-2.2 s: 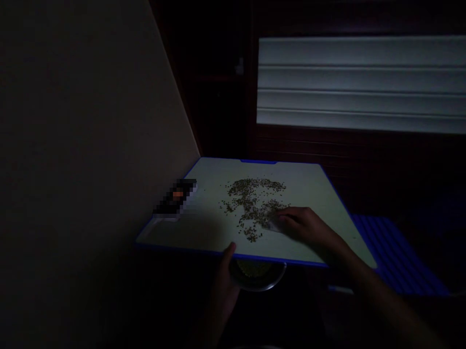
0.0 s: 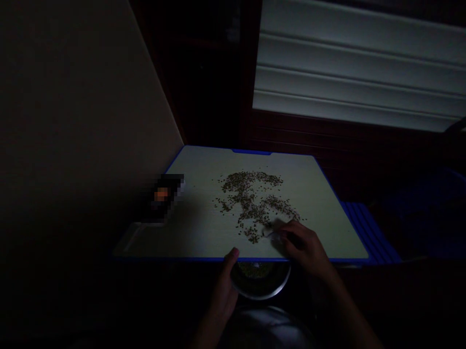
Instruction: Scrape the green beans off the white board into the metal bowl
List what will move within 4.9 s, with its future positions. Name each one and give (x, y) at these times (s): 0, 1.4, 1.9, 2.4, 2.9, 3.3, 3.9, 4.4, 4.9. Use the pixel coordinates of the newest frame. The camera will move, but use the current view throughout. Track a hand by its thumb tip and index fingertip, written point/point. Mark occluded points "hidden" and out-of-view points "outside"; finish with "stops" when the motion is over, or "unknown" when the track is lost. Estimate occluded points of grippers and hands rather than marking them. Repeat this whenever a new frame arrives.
small metal spoon: (277, 232) (272, 227) (278, 236) (281, 235) (277, 242) (280, 235) (282, 228) (278, 233) (276, 237)
right hand: (281, 238)/(277, 236) (272, 233)/(265, 231) (282, 242)/(275, 242) (286, 239)/(278, 237) (283, 249)/(274, 245) (285, 243)/(279, 238) (284, 236)/(278, 230) (282, 241)/(275, 235) (281, 244)/(273, 240)

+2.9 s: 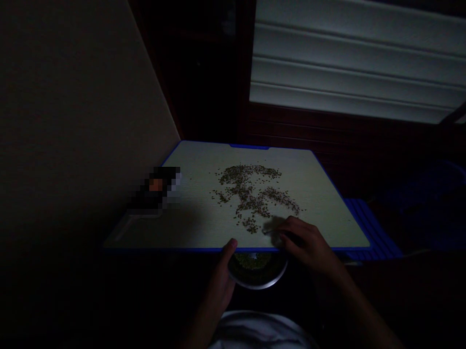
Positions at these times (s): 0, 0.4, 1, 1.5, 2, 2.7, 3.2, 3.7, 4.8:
small metal spoon: (275, 231) (278, 225) (280, 217) (276, 223) (274, 226) (270, 237) (269, 242) (272, 223) (271, 237)
right hand: (281, 238)/(272, 234) (283, 232)/(277, 228) (283, 225)/(276, 220) (280, 230)/(273, 225) (279, 233)/(271, 229) (275, 242)/(267, 240) (275, 248)/(267, 246) (276, 230)/(268, 226) (276, 241)/(271, 240)

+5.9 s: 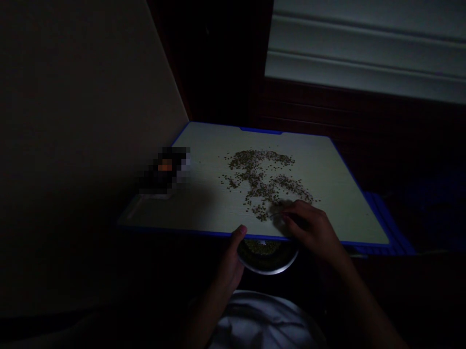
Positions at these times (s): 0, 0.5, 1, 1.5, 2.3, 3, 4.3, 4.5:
small metal spoon: (281, 212) (277, 227) (279, 225) (287, 213) (273, 223) (279, 228) (275, 228) (273, 232)
right hand: (284, 219)/(278, 216) (284, 232)/(277, 230) (283, 233)/(277, 230) (288, 216)/(284, 211) (276, 226)/(271, 223) (281, 230)/(277, 230) (280, 233)/(274, 231) (280, 236)/(274, 236)

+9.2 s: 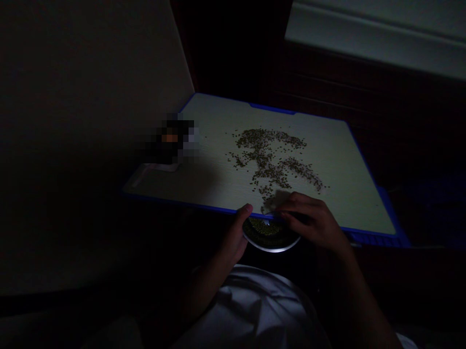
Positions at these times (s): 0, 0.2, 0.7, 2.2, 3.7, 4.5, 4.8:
small metal spoon: (275, 210) (278, 204) (274, 210) (271, 213) (289, 195) (287, 194) (286, 201)
right hand: (281, 217)/(274, 215) (281, 213)/(273, 209) (280, 217)/(273, 214) (278, 219)/(269, 216) (293, 203)/(290, 202) (288, 202)/(283, 199) (289, 207)/(286, 206)

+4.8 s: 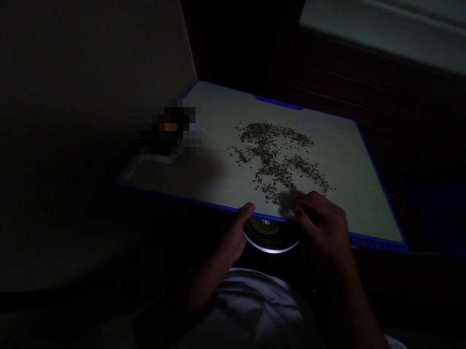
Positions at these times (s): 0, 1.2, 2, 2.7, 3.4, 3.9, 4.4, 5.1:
small metal spoon: (291, 202) (287, 205) (288, 209) (286, 200) (283, 210) (280, 206) (278, 208) (288, 197)
right hand: (294, 209)/(290, 207) (291, 211)/(285, 208) (292, 216)/(285, 213) (289, 209)/(282, 203) (289, 217)/(282, 215) (285, 215)/(277, 211) (284, 216)/(275, 212) (292, 206)/(286, 200)

